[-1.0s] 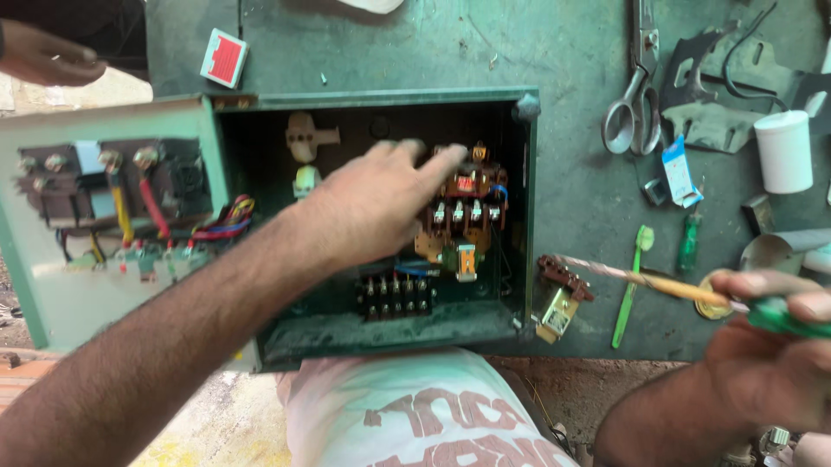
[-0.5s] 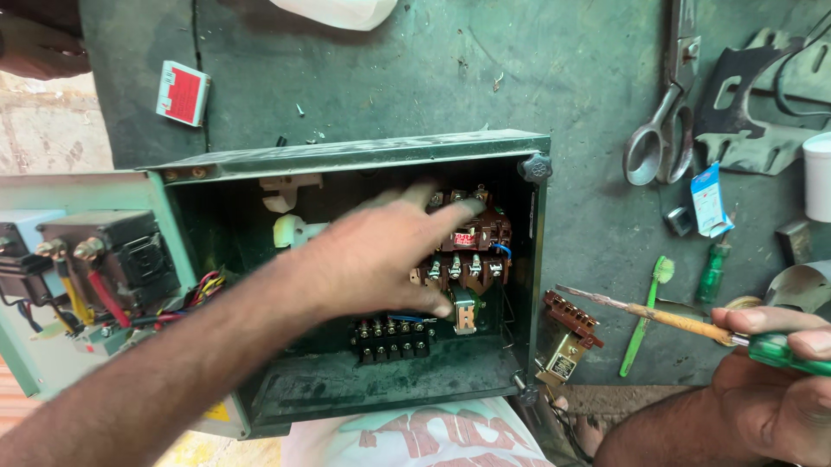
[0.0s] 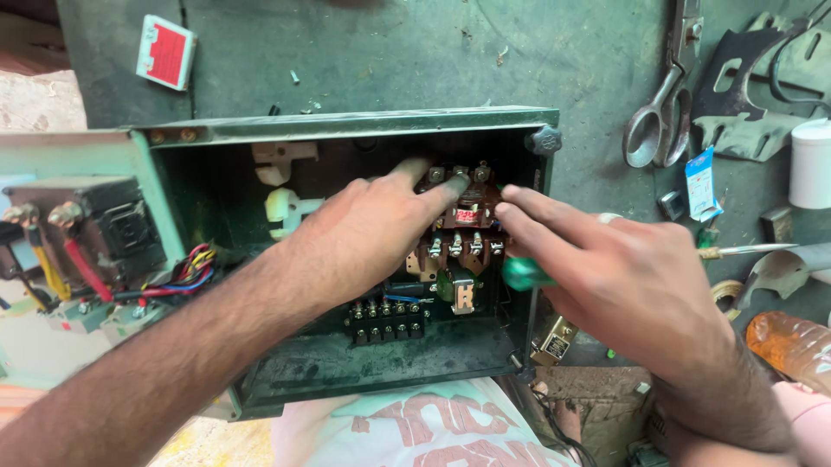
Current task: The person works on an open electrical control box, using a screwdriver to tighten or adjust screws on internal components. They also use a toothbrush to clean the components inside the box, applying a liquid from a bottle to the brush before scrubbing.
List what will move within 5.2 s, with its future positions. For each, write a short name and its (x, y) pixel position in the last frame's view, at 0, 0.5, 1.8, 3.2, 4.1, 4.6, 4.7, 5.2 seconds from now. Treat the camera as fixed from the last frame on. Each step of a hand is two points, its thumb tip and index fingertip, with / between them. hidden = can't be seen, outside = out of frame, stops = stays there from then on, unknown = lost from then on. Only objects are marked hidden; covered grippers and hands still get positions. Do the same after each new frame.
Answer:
long screwdriver with green handle and yellow sleeve: (636, 261) (619, 231) (618, 215) (578, 299) (563, 295) (563, 306) (570, 309) (576, 305)
left hand: (411, 236)/(454, 183) (410, 226)/(448, 185) (386, 242)/(437, 195) (439, 262)/(494, 187) stops
right hand: (554, 272)/(517, 210) (518, 260)/(501, 194) (537, 238)/(486, 187) (658, 432)/(671, 421) (665, 401)/(632, 382) (613, 416)/(640, 402) (633, 422)/(663, 409) (610, 396)/(655, 372)

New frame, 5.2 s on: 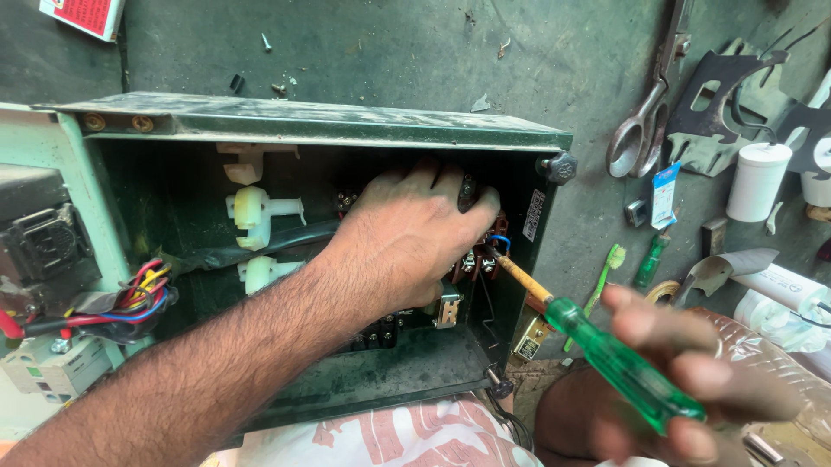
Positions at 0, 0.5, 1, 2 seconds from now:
long screwdriver with green handle and yellow sleeve: (582, 332) (582, 353) (568, 340) (527, 349)
left hand: (423, 264)/(487, 195) (422, 267)/(486, 194) (420, 272)/(485, 194) (423, 261)/(471, 204)
right hand: (613, 427)/(670, 411) (597, 410)/(611, 354) (648, 425)/(610, 358) (516, 413)/(558, 415)

